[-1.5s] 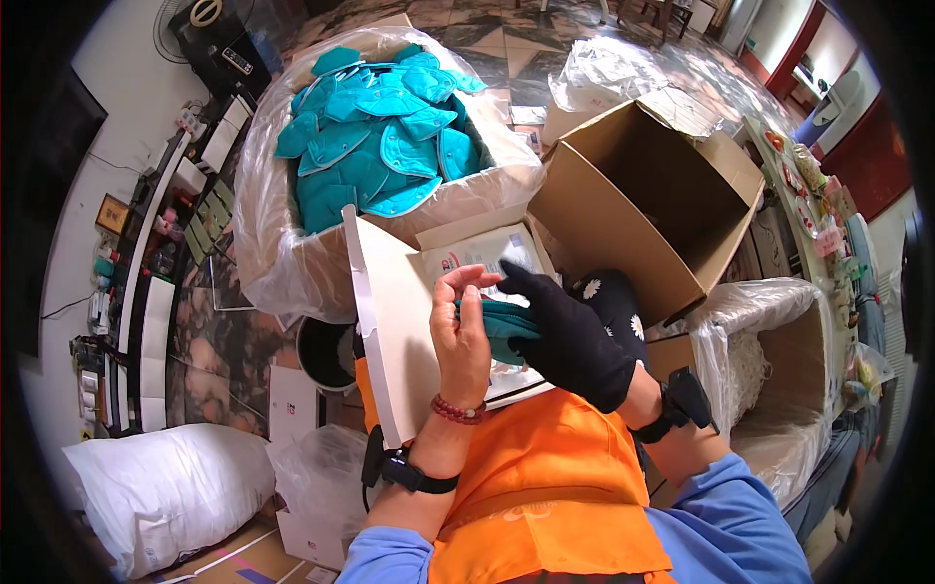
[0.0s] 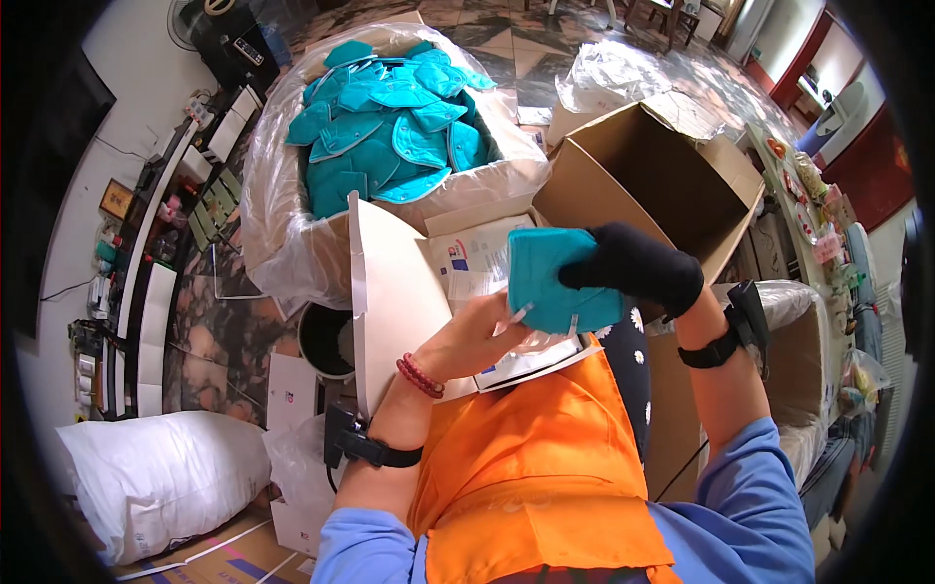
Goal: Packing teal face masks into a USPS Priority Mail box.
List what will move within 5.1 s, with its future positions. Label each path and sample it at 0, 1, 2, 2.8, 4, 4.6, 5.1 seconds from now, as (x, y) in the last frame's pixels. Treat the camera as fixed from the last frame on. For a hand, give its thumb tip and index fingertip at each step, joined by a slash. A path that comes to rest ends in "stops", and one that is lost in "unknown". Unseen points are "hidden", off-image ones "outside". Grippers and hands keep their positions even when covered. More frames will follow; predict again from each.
stack of teal face masks: (561, 280) (617, 252) (633, 261) (648, 249) (618, 289) (670, 256) (656, 267)
bunch of white elastic straps: (535, 336) (519, 295) (546, 306) (565, 282) (565, 342) (586, 296) (585, 318)
left hand: (530, 335)/(538, 306) (442, 299)/(479, 322) (490, 321)/(494, 307) (479, 291)/(495, 302) (569, 338)/(576, 275) (511, 328)/(512, 344) (527, 341)/(535, 337)
right hand: (562, 279)/(562, 266) (627, 236)/(613, 243) (638, 246)/(627, 250) (651, 251)/(648, 242) (621, 283)/(619, 273) (686, 252)/(667, 235) (675, 256)/(652, 239)

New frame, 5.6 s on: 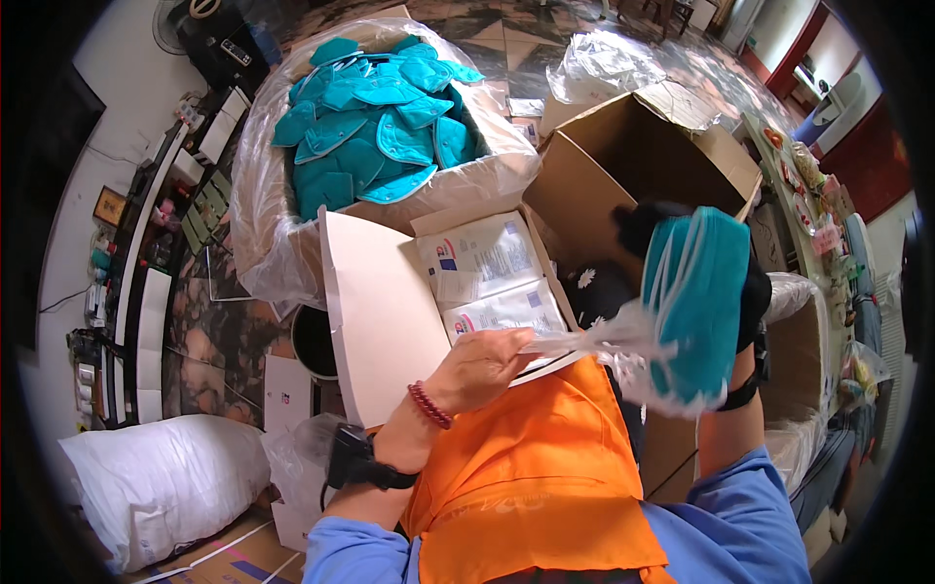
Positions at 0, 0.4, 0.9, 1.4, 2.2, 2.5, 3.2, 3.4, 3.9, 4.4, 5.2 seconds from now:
stack of teal face masks: (697, 304) (582, 391) (633, 397) (675, 479) (606, 383) (602, 338) (669, 226) (689, 195) (703, 202) (707, 203) (560, 406)
bunch of white elastic straps: (614, 345) (583, 435) (597, 498) (586, 468) (571, 430) (540, 408) (611, 332) (610, 308) (594, 322) (610, 322) (563, 356)
left hand: (527, 347)/(523, 347) (524, 355)/(518, 354) (573, 433)/(575, 430) (507, 522)/(499, 520) (280, 334)/(298, 335) (251, 321)/(270, 316) (595, 375)/(599, 358) (570, 372)/(578, 389) (541, 372)/(555, 386) (552, 376)/(557, 375) (538, 394)/(543, 396)
right hand: (691, 312)/(638, 240) (571, 401)/(540, 360) (637, 382)/(601, 374) (644, 482)/(638, 461) (601, 364)/(590, 351) (589, 322)/(592, 313) (684, 165)/(653, 161) (720, 156)/(694, 144) (733, 180)/(706, 180) (734, 185)/(700, 178) (581, 416)/(560, 379)

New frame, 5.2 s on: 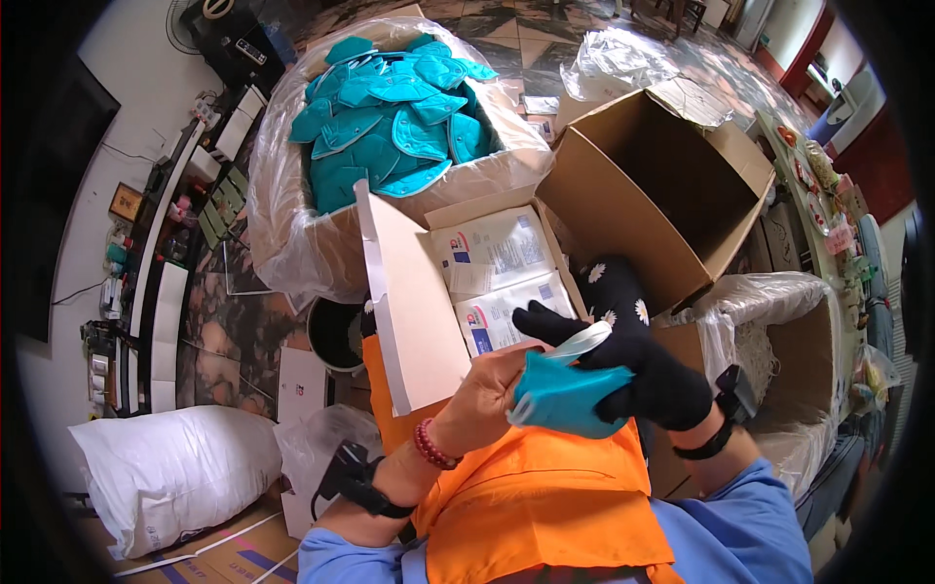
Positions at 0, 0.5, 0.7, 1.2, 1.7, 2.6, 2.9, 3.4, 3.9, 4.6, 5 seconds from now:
stack of teal face masks: (570, 396) (637, 482) (609, 457) (610, 443) (753, 334) (605, 262) (602, 269) (587, 290) (586, 290) (594, 296) (658, 276)
bunch of white elastic straps: (574, 346) (561, 474) (581, 469) (645, 449) (686, 432) (561, 300) (546, 307) (545, 313) (543, 314) (547, 336) (605, 340)
left hand: (549, 383)/(554, 385) (550, 489)/(538, 479) (553, 474)/(543, 463) (563, 460)/(559, 453) (391, 475)/(389, 476) (316, 307)/(332, 320) (563, 389)/(566, 370) (558, 334)/(554, 327) (550, 340)/(549, 333) (543, 356)/(527, 364) (512, 445)/(507, 440)
right hand: (590, 405)/(570, 369) (628, 457)/(624, 449) (607, 445)/(598, 435) (611, 412)/(600, 404) (785, 292)/(748, 292) (645, 239)/(586, 228) (640, 248)/(589, 236) (621, 272)/(576, 265) (620, 270)/(574, 264) (630, 267)/(589, 261) (682, 247)/(652, 241)

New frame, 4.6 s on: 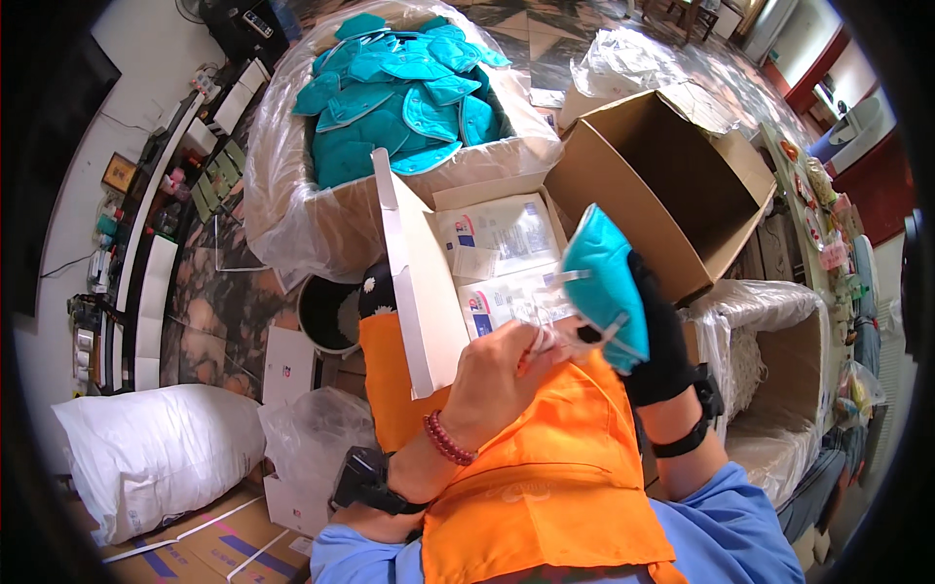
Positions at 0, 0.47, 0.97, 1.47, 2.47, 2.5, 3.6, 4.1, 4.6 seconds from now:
stack of teal face masks: (605, 286) (667, 271) (752, 237) (575, 274) (624, 262) (623, 262) (555, 385) (553, 356) (458, 271)
bunch of white elastic straps: (555, 324) (611, 331) (688, 262) (509, 309) (570, 308) (570, 308) (579, 314) (586, 339) (529, 418)
left hand: (550, 344)/(533, 352) (516, 435)/(510, 430) (351, 409)/(353, 415) (308, 301)/(305, 295) (560, 286)/(575, 305) (561, 282)/(580, 310) (555, 328)/(546, 327) (545, 284)/(535, 296) (422, 209)/(443, 241)
right hand: (641, 259)/(601, 251) (693, 243)/(663, 236) (738, 210)/(714, 199) (605, 283)/(598, 258) (654, 232)/(636, 234) (654, 234)/(637, 236) (593, 345)/(581, 336) (573, 419)/(571, 415) (589, 455)/(585, 435)

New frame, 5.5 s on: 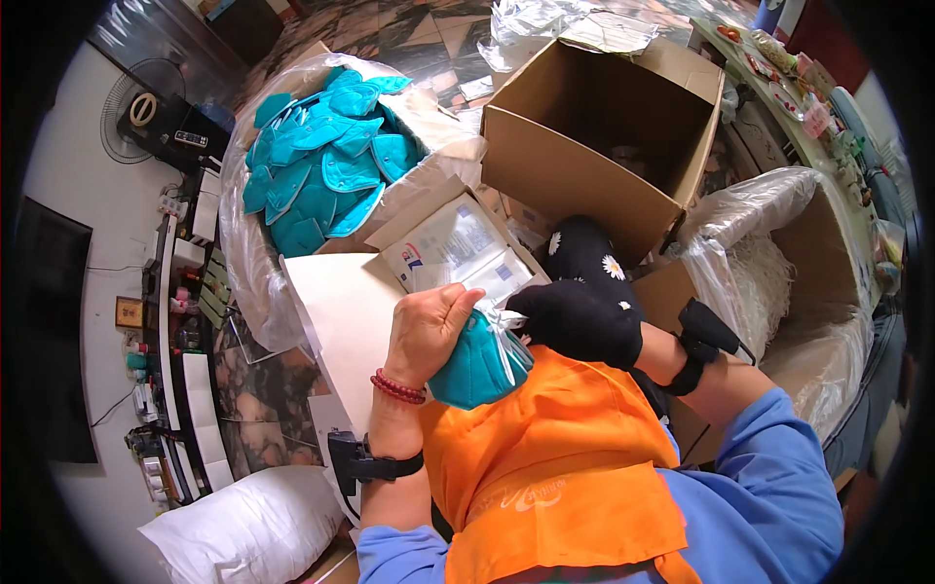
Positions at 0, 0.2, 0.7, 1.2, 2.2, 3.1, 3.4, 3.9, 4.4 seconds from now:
stack of teal face masks: (479, 361) (470, 354) (458, 336) (447, 339) (398, 338) (451, 357) (483, 347) (495, 397) (492, 358)
bunch of white elastic straps: (504, 328) (516, 309) (511, 304) (503, 364) (791, 259) hidden hidden hidden hidden
left hand: (478, 290)/(460, 313) (466, 284)/(459, 304) (427, 269)/(422, 284) (419, 272)/(409, 297) (351, 265)/(395, 298) (460, 286)/(473, 293) (450, 286)/(460, 296) (476, 336)/(484, 334) (476, 302)/(482, 324)
right hand: (525, 331)/(508, 318) (516, 364)/(509, 358) (507, 303)/(488, 310) (495, 365)/(496, 374) (767, 283)/(778, 279) (474, 354)/(482, 349) (488, 335)/(493, 318) (470, 350)/(481, 346) (469, 401)/(469, 389)

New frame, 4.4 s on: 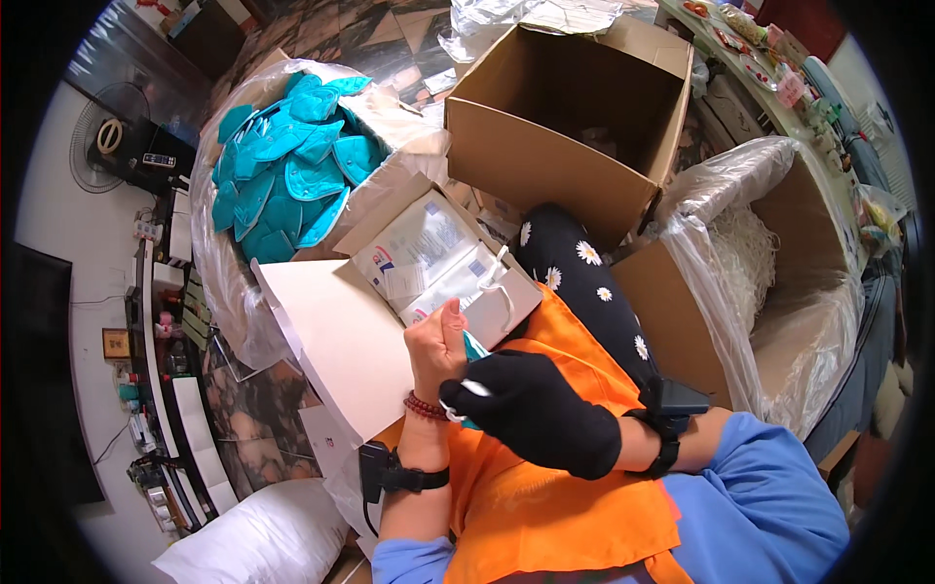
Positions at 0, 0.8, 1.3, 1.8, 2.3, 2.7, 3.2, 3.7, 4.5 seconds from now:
stack of teal face masks: (473, 358) (400, 332) (368, 327) (389, 309) (383, 301) (320, 278) (243, 169) (255, 126) hidden
left hand: (450, 302)/(460, 324) (361, 283)/(381, 291) (364, 299)/(380, 305) (354, 295)/(382, 285) (355, 303)/(379, 290) (300, 291)/(313, 276) (231, 195)/(242, 187) (395, 312)/(389, 300) (466, 344)/(431, 309)
right hand: (450, 407)/(449, 395) (826, 222)/(828, 187) (740, 241)/(754, 243) (510, 246)/(511, 230) (784, 226)/(784, 219) (604, 348)/(601, 335) (583, 348)/(583, 341) (491, 280)/(487, 274) (515, 386)/(510, 378)

